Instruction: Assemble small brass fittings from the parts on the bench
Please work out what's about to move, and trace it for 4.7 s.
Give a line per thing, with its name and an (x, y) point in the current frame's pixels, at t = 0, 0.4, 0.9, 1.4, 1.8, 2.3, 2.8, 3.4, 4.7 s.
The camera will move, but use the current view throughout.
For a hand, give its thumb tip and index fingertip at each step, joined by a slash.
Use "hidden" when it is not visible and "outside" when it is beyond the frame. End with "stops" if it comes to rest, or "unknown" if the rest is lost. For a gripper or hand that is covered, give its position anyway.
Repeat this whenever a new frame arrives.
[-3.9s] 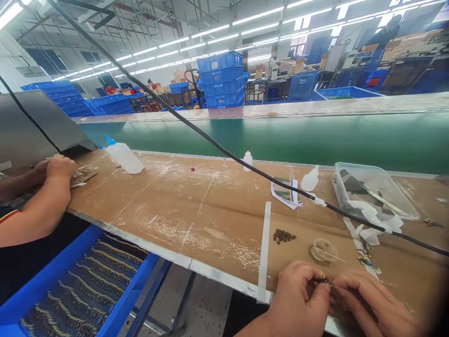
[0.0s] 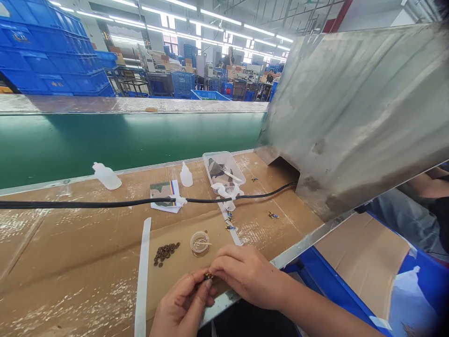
left hand: (210, 283)/(216, 271) (209, 285)/(216, 274) (211, 285)/(217, 274) (211, 285)/(217, 274) (210, 285)/(217, 274) (212, 285)/(216, 276) (213, 289)/(217, 273) (213, 289)/(218, 276) (209, 291)/(211, 284)
right hand: (216, 274)/(213, 275) (217, 278)/(213, 280) (217, 280)/(211, 282) (219, 284)/(210, 282) (222, 282)/(209, 278) (222, 286)/(209, 285) (221, 274)/(218, 279) (219, 275)/(217, 283) (218, 286)/(214, 283)

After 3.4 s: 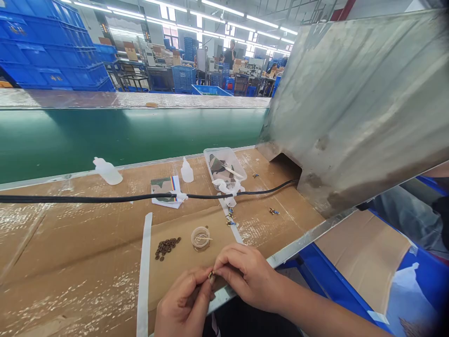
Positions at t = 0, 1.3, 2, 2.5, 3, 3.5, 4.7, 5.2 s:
left hand: (214, 283)/(218, 270) (209, 285)/(211, 278) (215, 277)/(214, 270) (214, 279)/(214, 266) (215, 282)/(216, 268) (215, 283)/(218, 273) stops
right hand: (220, 269)/(217, 278) (218, 280)/(215, 277) (223, 275)/(212, 265) (224, 273)/(212, 270) (222, 275)/(216, 274) stops

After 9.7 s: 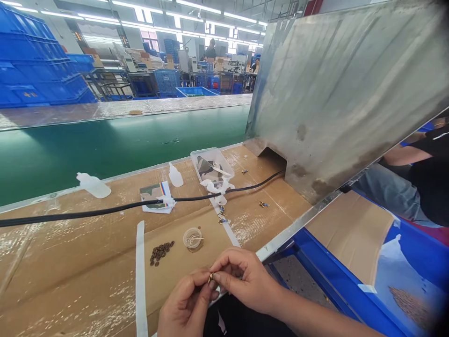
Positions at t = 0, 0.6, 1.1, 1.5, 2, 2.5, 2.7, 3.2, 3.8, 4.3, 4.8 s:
small brass fitting with blue part: (211, 276) (209, 275) (212, 255) (212, 257) (212, 257) (214, 250) stops
small brown disc: hidden hidden hidden hidden hidden (175, 270) (178, 269) (189, 269) (192, 267) stops
left hand: (213, 287)/(215, 278) (214, 283)/(216, 280) (150, 271)/(156, 268) (158, 271)/(163, 267) (152, 271)/(152, 268) (177, 270)/(175, 267) (180, 270)/(178, 267) (191, 272)/(187, 267) (193, 269)/(189, 265) stops
right hand: (216, 277)/(213, 277) (212, 272)/(214, 278) (219, 252)/(217, 257) (216, 249)/(215, 254) (214, 251)/(215, 255) (216, 248)/(214, 252) (216, 248)/(213, 249) (217, 252)/(214, 250) stops

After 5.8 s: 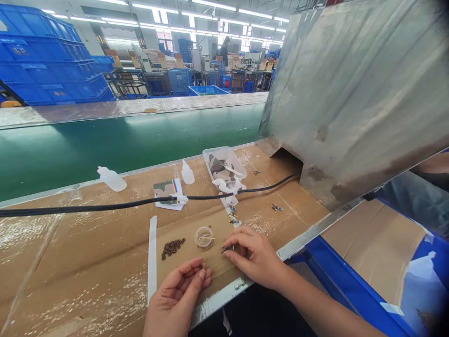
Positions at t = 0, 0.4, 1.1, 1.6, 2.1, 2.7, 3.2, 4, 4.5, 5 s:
small brown disc: (203, 267) (204, 268) (205, 251) (205, 251) (205, 251) hidden hidden (206, 263) (205, 272) (205, 273)
left hand: (207, 270)/(202, 262) (207, 272)/(202, 263) (205, 265)/(202, 260) (192, 278)/(192, 270) (192, 278)/(191, 271) (194, 276)/(194, 269) (196, 275)/(195, 266) (202, 279)/(198, 265) (208, 283)/(205, 271) (206, 282)/(204, 271)
right hand: (229, 254)/(224, 251) (229, 254)/(225, 251) (227, 256)/(222, 254) (213, 256)/(211, 258) (215, 262)/(214, 265) (208, 255)/(209, 263) (211, 253)/(213, 262) (214, 261)/(213, 269) (210, 276)/(207, 282) (207, 277)/(204, 282)

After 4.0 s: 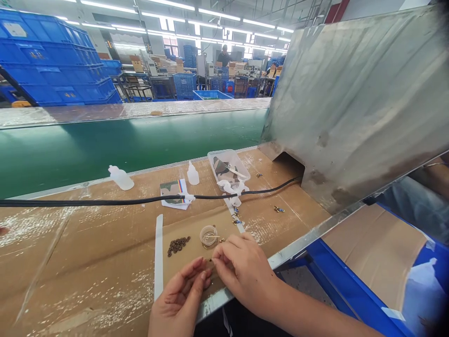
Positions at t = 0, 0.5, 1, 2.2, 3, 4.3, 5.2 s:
small brown disc: (210, 260) (210, 268) (210, 270) (210, 271) hidden hidden hidden
left hand: (208, 274)/(203, 262) (214, 278)/(210, 268) (211, 277)/(209, 268) (208, 279)/(210, 268) (212, 283)/(213, 268) (212, 279)/(212, 269) (209, 278)/(209, 270)
right hand: (219, 258)/(218, 265) (215, 273)/(212, 278) (212, 273)/(209, 278) (212, 272)/(211, 279) (213, 275)/(213, 277) (213, 274)/(213, 276) (216, 272)/(215, 275)

